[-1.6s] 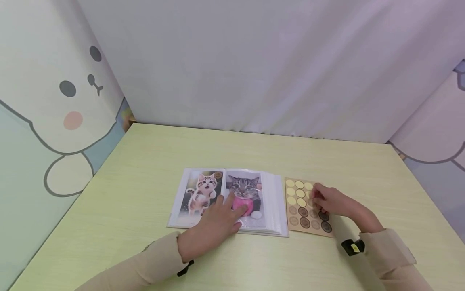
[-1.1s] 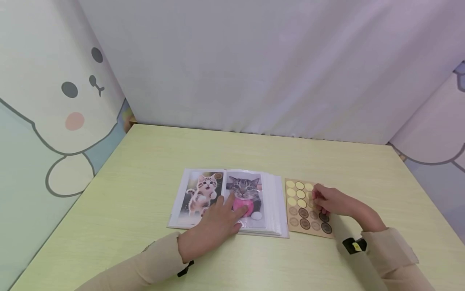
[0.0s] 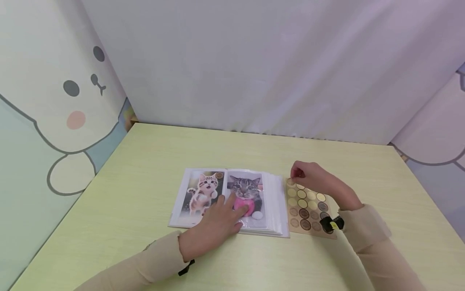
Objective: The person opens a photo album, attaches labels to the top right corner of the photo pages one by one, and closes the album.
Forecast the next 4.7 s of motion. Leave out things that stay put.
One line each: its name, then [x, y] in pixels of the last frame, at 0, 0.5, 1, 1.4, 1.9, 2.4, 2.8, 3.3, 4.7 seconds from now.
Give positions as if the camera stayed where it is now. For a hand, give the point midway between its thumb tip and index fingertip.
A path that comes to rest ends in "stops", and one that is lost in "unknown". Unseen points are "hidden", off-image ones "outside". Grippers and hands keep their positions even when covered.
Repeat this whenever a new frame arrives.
light brown round sticker: [290, 181] [269, 174] [258, 176] stops
right hand: [294, 181] [273, 175] [261, 175] [259, 176] [260, 176] [260, 176] [258, 178] [257, 182] [310, 178]

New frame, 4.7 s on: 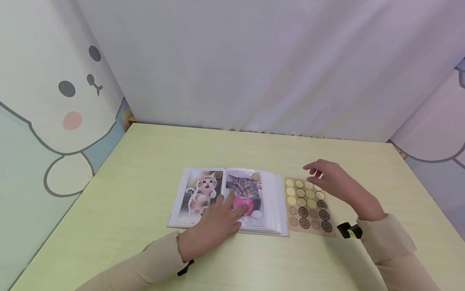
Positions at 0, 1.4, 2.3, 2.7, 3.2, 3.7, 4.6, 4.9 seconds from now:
right hand: [309, 177] [325, 207] [328, 209] [328, 208] [327, 208] [326, 207] [329, 204] [328, 200]

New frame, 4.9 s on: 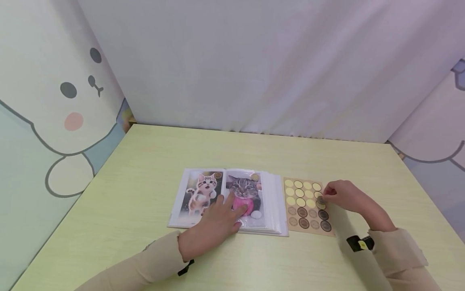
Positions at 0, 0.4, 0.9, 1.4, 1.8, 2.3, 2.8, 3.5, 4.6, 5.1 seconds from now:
dark round sticker: [320, 200] [308, 184] [278, 197] [271, 203] [271, 202] [267, 193] [260, 189] [248, 183] [225, 178] [216, 178]
left hand: [244, 218] [245, 219] [245, 220] [244, 220] [243, 218] [240, 208] [211, 199] [186, 213] [234, 215] [236, 216]
right hand: [327, 200] [315, 186] [285, 197] [277, 203] [276, 202] [270, 193] [260, 190] [248, 183] [225, 178] [216, 176]

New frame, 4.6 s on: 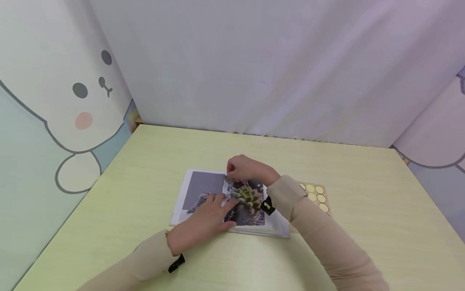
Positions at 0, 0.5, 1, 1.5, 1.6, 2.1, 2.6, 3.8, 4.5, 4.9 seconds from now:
dark round sticker: [228, 179] [219, 178] [219, 177] [219, 177] [219, 177] [219, 177] [219, 177] hidden [219, 176] [219, 176]
right hand: [228, 178] [219, 176] [219, 175] [220, 175] [221, 175] [220, 178] [218, 179] [222, 180] [246, 167] [282, 175]

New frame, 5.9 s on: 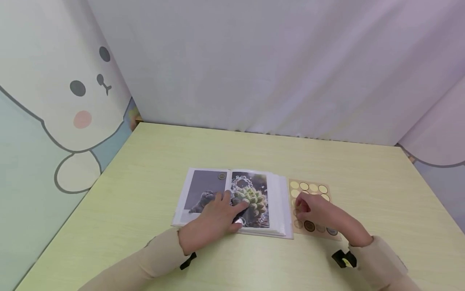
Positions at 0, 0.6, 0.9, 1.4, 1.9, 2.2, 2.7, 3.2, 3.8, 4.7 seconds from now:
light brown round sticker: [298, 213] [297, 213] [298, 213] [298, 212] [297, 210] [298, 207] [286, 187] [265, 180] stops
right hand: [299, 215] [299, 216] [299, 215] [299, 212] [301, 209] [302, 208] [287, 186] [267, 179] [263, 178] [260, 180]

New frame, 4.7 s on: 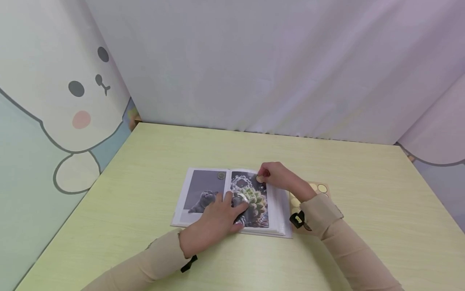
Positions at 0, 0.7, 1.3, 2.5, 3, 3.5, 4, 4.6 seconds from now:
left hand: [246, 218] [246, 218] [246, 218] [245, 217] [228, 205] [200, 184] [197, 182] [197, 180]
right hand: [259, 180] [260, 181] [262, 182] [268, 214] stops

